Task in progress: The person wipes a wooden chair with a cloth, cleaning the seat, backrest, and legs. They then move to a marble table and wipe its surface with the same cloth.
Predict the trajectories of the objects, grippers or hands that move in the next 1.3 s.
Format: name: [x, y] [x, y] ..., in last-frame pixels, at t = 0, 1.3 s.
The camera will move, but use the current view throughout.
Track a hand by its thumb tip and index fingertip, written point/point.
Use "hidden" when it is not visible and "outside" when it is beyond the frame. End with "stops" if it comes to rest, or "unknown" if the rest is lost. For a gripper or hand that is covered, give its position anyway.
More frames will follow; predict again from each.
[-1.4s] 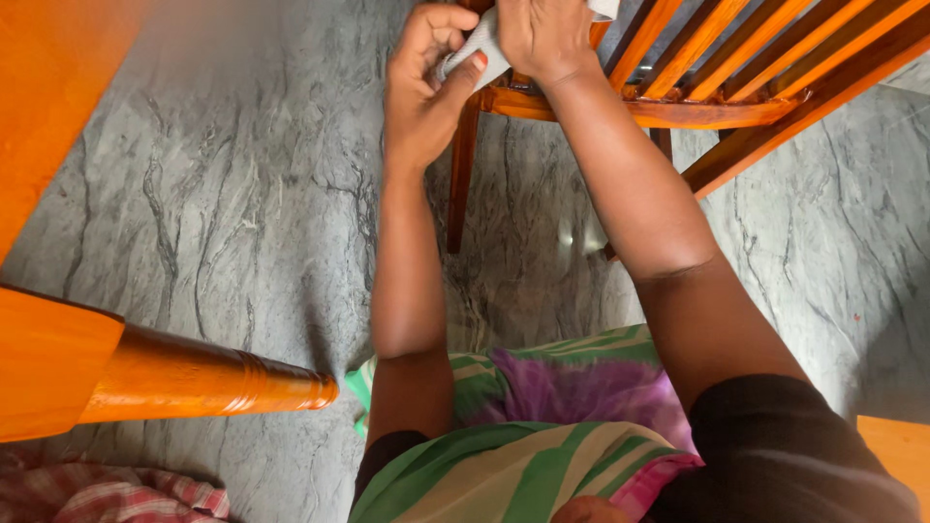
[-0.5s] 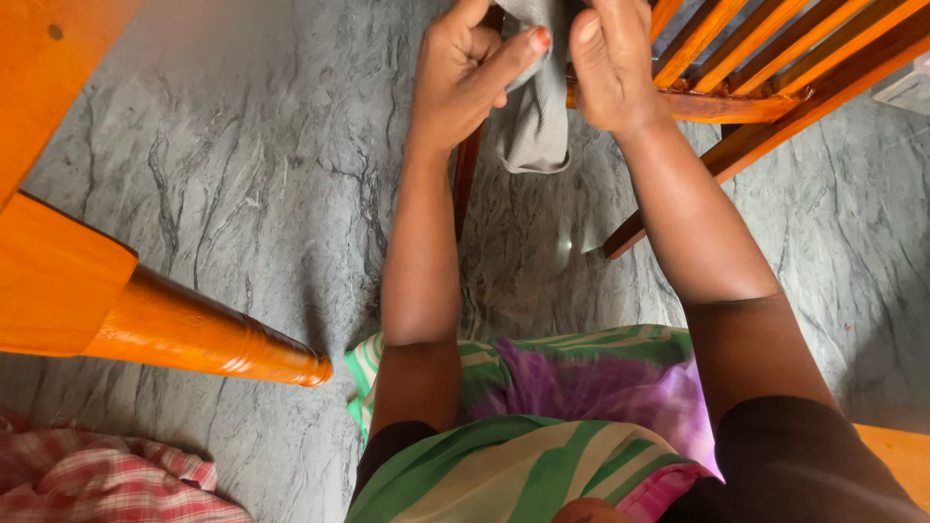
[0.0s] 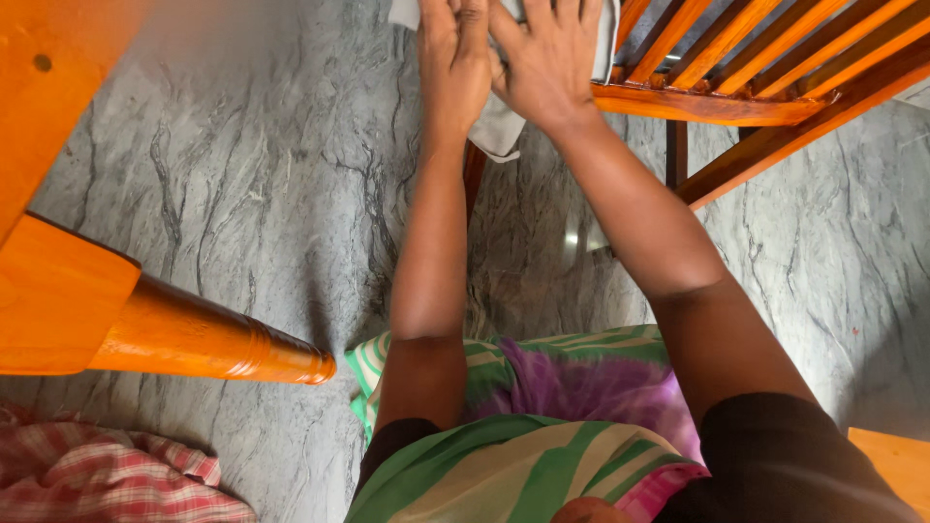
light grey cloth: [501, 73] [512, 125]
left hand: outside [526, 25]/outside

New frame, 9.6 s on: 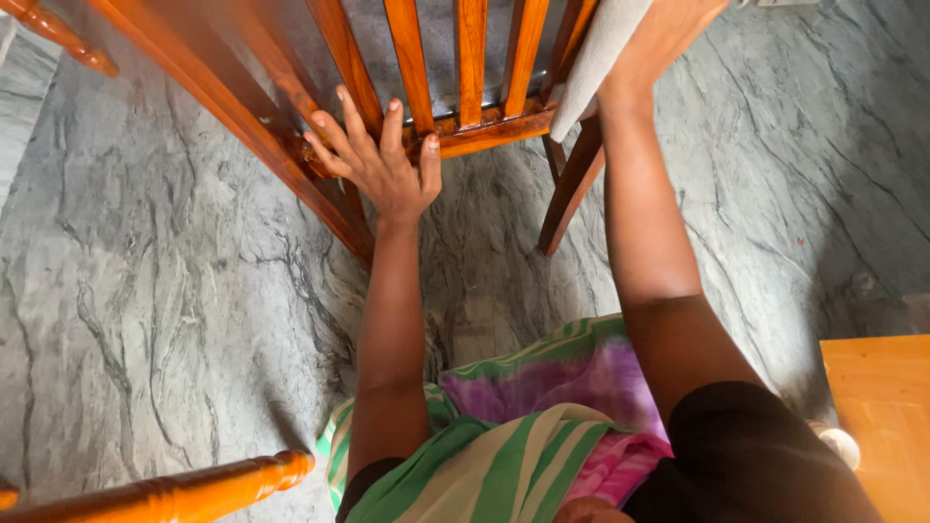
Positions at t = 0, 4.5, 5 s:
right hand: outside [505, 95]/[520, 64] [503, 94]/[522, 68]

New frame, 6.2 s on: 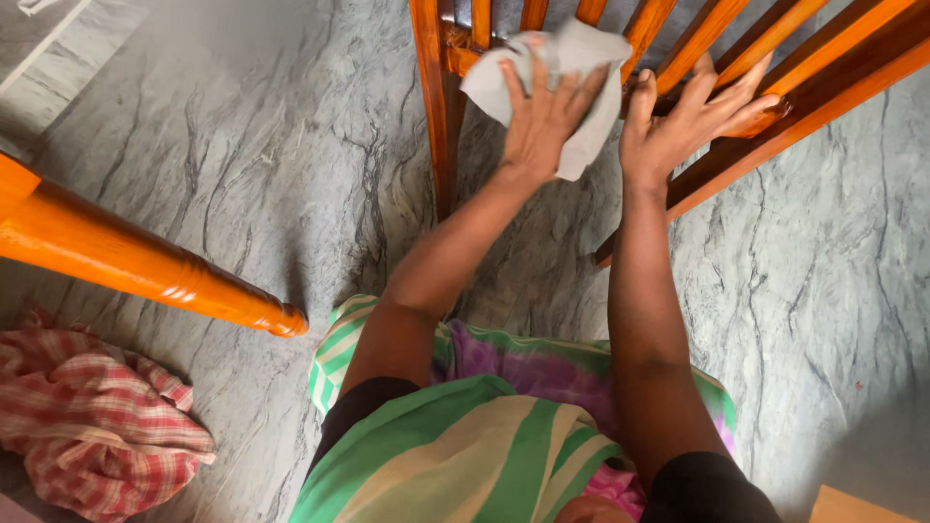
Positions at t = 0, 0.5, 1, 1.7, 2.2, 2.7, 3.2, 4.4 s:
light grey cloth: [552, 84] [488, 68] [451, 121] [440, 99] [447, 147] [444, 207] [438, 104] [580, 124]
left hand: [560, 121]/[582, 55] [498, 65]/[459, 32] [463, 105]/[447, 88] [464, 91]/[441, 75] [471, 121]/[442, 113] [460, 164]/[414, 161] [491, 103]/[418, 85] [517, 90]/[513, 35]
right hand: [652, 68]/[700, 52] [662, 72]/[704, 56] [666, 74]/[709, 57] [505, 115]/[503, 80] [512, 112]/[516, 72] [511, 116]/[513, 71] [485, 137]/[504, 93] [548, 138]/[576, 100]

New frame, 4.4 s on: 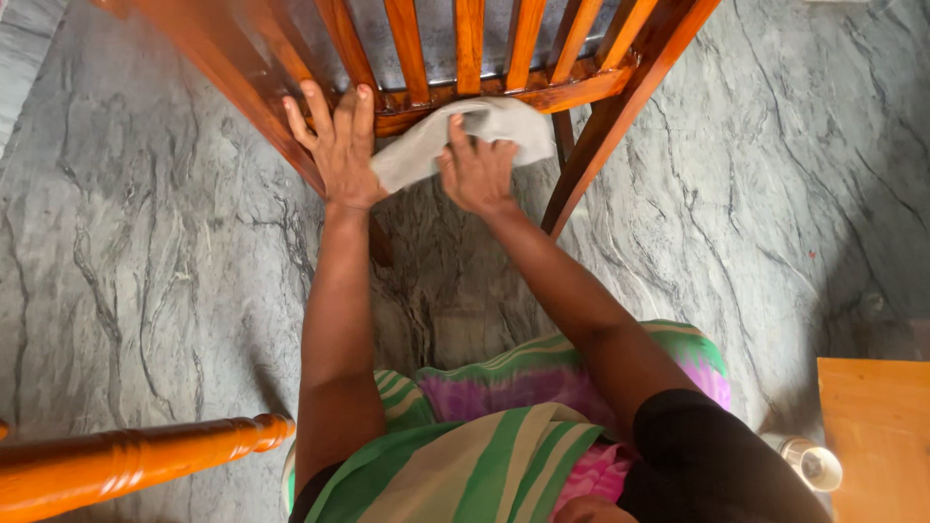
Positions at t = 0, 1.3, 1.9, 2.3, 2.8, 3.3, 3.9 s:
light grey cloth: [468, 134] [578, 204] [611, 156] [575, 207] [628, 135] [547, 131] [576, 109]
left hand: [389, 131]/[359, 86] [409, 117]/[371, 89] [411, 124]/[366, 98] [413, 122]/[368, 96] [417, 115]/[356, 92] [406, 67]/[372, 82] [384, 67]/[351, 72]
right hand: [444, 158]/[453, 113] [554, 196]/[577, 186] [581, 146]/[618, 138] [553, 196]/[578, 189] [591, 131]/[602, 122] [479, 157]/[510, 98] [502, 139]/[553, 83]

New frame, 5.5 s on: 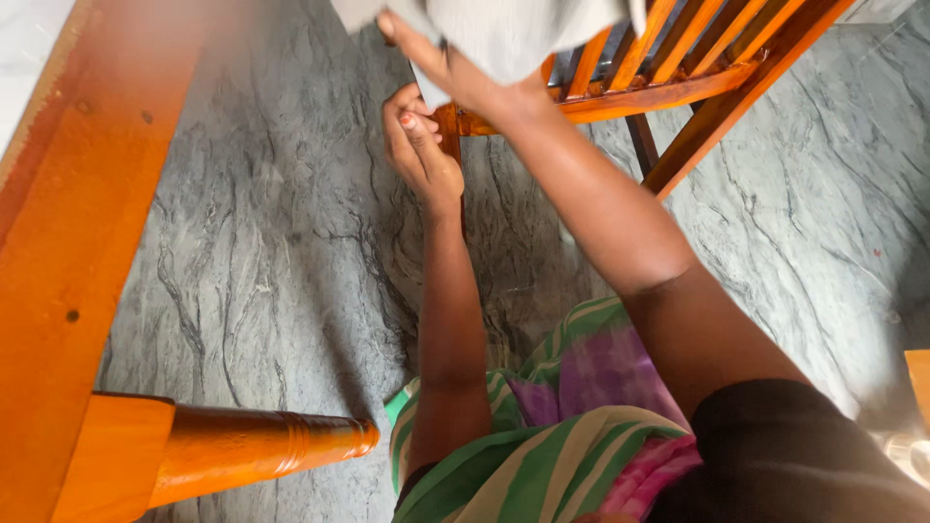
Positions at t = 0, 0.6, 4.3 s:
light grey cloth: hidden [611, 115] [526, 107]
left hand: [404, 117]/[424, 97] [542, 111]/[518, 78] [753, 514]/[799, 489]

